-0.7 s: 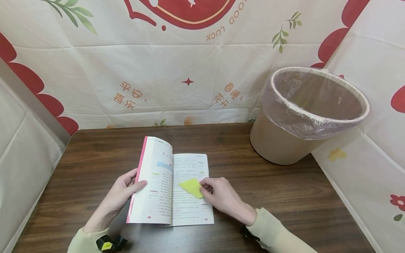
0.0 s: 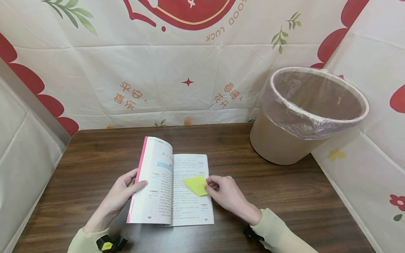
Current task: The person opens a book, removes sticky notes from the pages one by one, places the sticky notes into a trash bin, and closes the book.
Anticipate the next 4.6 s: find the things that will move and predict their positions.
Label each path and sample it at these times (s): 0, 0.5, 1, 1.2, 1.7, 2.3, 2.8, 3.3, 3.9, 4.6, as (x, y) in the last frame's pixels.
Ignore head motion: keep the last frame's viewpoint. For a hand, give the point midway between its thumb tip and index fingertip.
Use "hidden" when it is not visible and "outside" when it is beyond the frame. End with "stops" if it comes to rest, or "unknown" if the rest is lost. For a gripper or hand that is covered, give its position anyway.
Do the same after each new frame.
yellow square sticky note: (197, 186) (201, 183) (206, 179) (208, 177) (218, 165) (239, 142) (261, 122) (278, 107) (311, 89) (326, 88)
right hand: (211, 187) (216, 184) (222, 181) (223, 179) (233, 168) (257, 146) (280, 127) (299, 112) (332, 93) (348, 90)

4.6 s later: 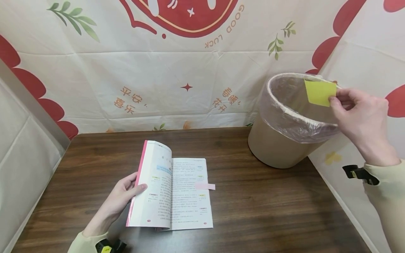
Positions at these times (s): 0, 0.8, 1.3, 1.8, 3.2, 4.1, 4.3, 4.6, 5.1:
yellow square sticky note: (320, 93) (317, 105) (318, 107) hidden hidden hidden hidden hidden hidden
right hand: (340, 95) (339, 106) (338, 106) (335, 109) (267, 135) (234, 161) (230, 166) (226, 171) (220, 176)

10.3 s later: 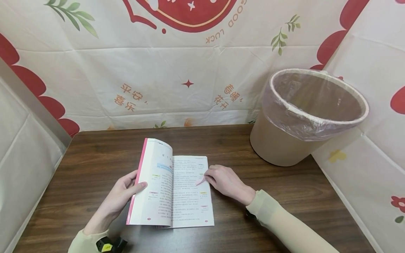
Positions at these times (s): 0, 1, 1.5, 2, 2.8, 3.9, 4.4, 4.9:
pink sticky note strip: (202, 181) (203, 179) (205, 176) (213, 168) (228, 152) (246, 134) (258, 123) (281, 108)
right hand: (211, 179) (214, 177) (217, 175) (224, 166) (239, 151) (260, 132) (273, 121) (299, 105)

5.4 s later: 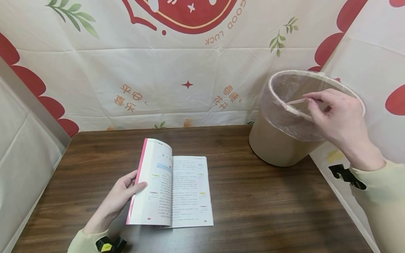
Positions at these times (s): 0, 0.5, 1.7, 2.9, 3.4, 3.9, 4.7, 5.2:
pink sticky note strip: (296, 101) (307, 99) (312, 110) hidden hidden hidden hidden hidden
left hand: (154, 177) (154, 177) (154, 177) (152, 177) (150, 177) (149, 177) stops
right hand: (316, 98) (326, 96) (324, 109) (298, 112) (263, 137) (238, 155) (218, 175) (216, 177)

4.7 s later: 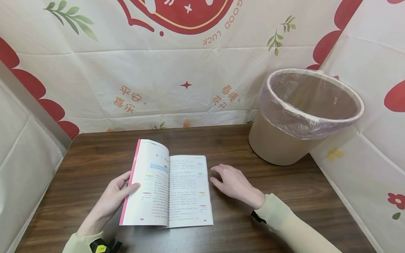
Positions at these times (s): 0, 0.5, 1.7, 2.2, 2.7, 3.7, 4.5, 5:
paperback book with pink cover: (167, 188) (166, 187) (173, 183) (175, 184) (173, 184) (163, 181) (152, 182) (153, 185)
right hand: (218, 174) (215, 177) (219, 170) (220, 169) (214, 165) (192, 156) (167, 156) (155, 159)

